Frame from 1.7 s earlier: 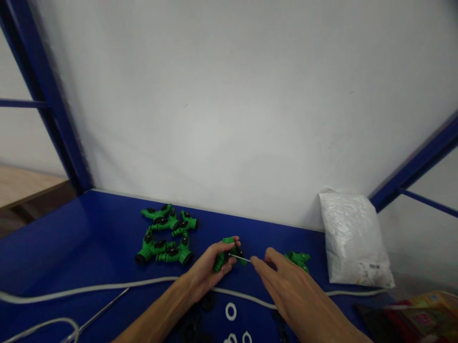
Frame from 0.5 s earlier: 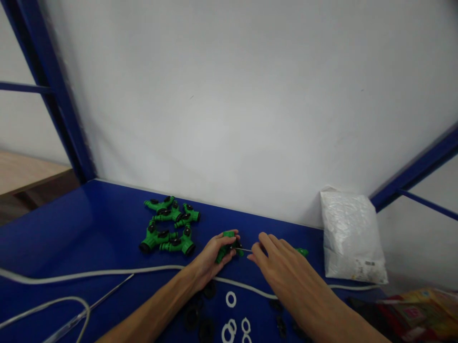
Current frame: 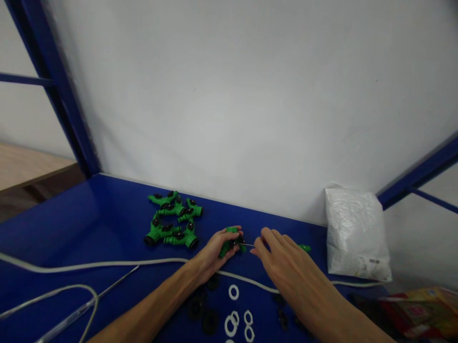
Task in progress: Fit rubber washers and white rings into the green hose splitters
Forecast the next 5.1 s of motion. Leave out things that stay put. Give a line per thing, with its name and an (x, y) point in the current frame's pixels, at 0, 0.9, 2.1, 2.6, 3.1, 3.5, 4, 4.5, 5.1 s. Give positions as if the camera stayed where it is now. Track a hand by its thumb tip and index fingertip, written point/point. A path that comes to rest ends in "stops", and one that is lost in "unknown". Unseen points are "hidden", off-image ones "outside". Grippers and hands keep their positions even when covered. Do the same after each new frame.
screwdriver with red and blue handle: (251, 246) (248, 245) (248, 247) (247, 247) (247, 246) (252, 248) (251, 247) (257, 251) (258, 252)
left hand: (239, 235)/(241, 229) (231, 221)/(239, 227) stops
right hand: (266, 247)/(256, 248) (278, 257)/(254, 245) (270, 254)/(253, 253) (271, 258)/(251, 254) (267, 251)/(254, 248) (272, 252)/(255, 254) (270, 255)/(255, 249) (261, 254)/(259, 258) (270, 257)/(253, 248)

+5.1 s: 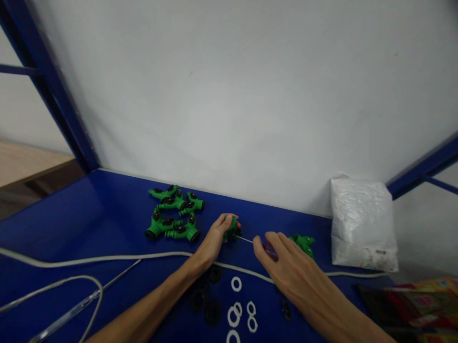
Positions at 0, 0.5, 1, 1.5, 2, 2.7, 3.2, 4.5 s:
right hand: (273, 250)/(255, 241) (271, 254)/(254, 250) (268, 248)/(257, 242) (266, 249)/(260, 254) (271, 252)/(256, 239) (268, 252)/(255, 247) (262, 249)/(257, 252) (257, 252)/(261, 264)

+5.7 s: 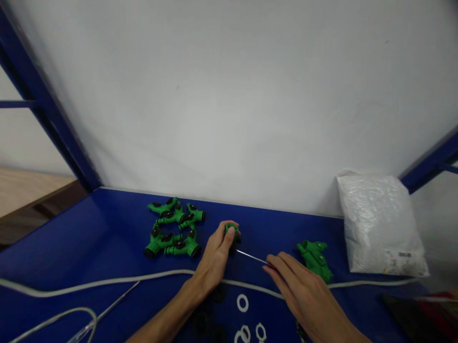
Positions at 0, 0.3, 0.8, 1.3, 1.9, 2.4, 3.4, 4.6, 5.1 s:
green hose splitter: (233, 234) (233, 235) (234, 234) (234, 234) (235, 236) (231, 236) (242, 244) hidden (255, 249)
screwdriver with red and blue handle: (265, 262) (266, 262) (267, 262) (270, 267) (267, 263) (272, 292) (274, 304) stops
left hand: (232, 225)/(238, 227) (231, 225)/(239, 227) (232, 227)/(239, 228) (234, 227)/(239, 227) (235, 227)/(240, 227) (226, 219)/(237, 221) (243, 228)/(240, 235) (186, 329)/(186, 317) (250, 221)/(245, 222)
right hand: (274, 272)/(263, 260) (276, 274)/(263, 259) (278, 275)/(264, 266) (271, 274)/(263, 259) (269, 266)/(263, 268) (276, 299)/(277, 309) (239, 253)/(239, 226) unknown

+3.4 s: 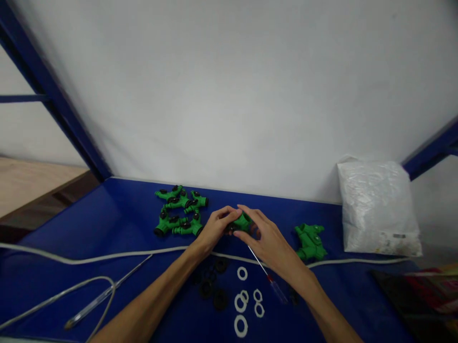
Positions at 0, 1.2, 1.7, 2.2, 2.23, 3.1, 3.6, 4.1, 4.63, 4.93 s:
green hose splitter: (242, 224) hidden (254, 229) (247, 227) (246, 227) (251, 239) (254, 235) stops
left hand: (243, 210)/(241, 218) (193, 290)/(193, 282) (249, 204)/(245, 206) (251, 209)/(247, 215) (251, 210)/(248, 215) (250, 212)/(246, 221) (255, 212)/(254, 226) (257, 214)/(256, 233) (256, 213)/(254, 233) (256, 213)/(258, 230)

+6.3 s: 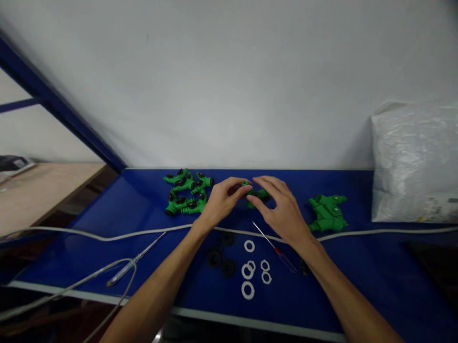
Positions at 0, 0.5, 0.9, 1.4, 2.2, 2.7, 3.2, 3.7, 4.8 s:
green hose splitter: (254, 194) (253, 206) (254, 208) (254, 207) (254, 209) (255, 207) (254, 202) stops
small black rubber washer: hidden hidden (211, 255) (257, 188) (250, 191) (253, 193) (252, 193) (252, 194) (250, 197)
left hand: (251, 188)/(252, 185) (206, 249)/(212, 240) (207, 258)/(208, 255) (256, 186)/(254, 190) (251, 190)/(249, 196) (255, 191)/(260, 193) (253, 190)/(264, 192) stops
right hand: (252, 196)/(254, 178) (244, 204)/(244, 196) (253, 195)/(247, 192) (253, 191)/(243, 188) (252, 196)/(246, 193) (255, 194)/(246, 192) (255, 193)/(242, 197) (255, 192)/(241, 195) (253, 195)/(241, 200)

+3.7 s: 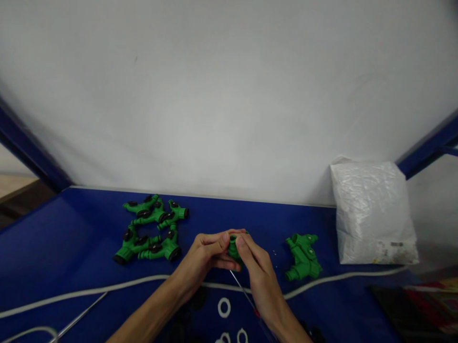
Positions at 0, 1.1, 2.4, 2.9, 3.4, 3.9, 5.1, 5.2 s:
green hose splitter: (234, 248) (233, 247) (230, 233) (208, 231) (218, 241) (230, 253) (235, 232) (231, 235)
white ring: (224, 308) (224, 308) (224, 308) (224, 308) (227, 310) (244, 262) hidden hidden
left hand: (234, 234)/(244, 233) (232, 234)/(245, 236) (229, 228)/(238, 230) (209, 212)/(223, 223) (220, 218)/(232, 232) (237, 237)/(240, 253) (234, 234)/(235, 222) (233, 237)/(234, 224)
right hand: (237, 237)/(221, 238) (235, 240)/(220, 245) (227, 250)/(233, 222) (233, 267)/(233, 249) (226, 321)/(215, 327) (242, 266)/(247, 268) (234, 236)/(230, 223) (233, 236)/(230, 224)

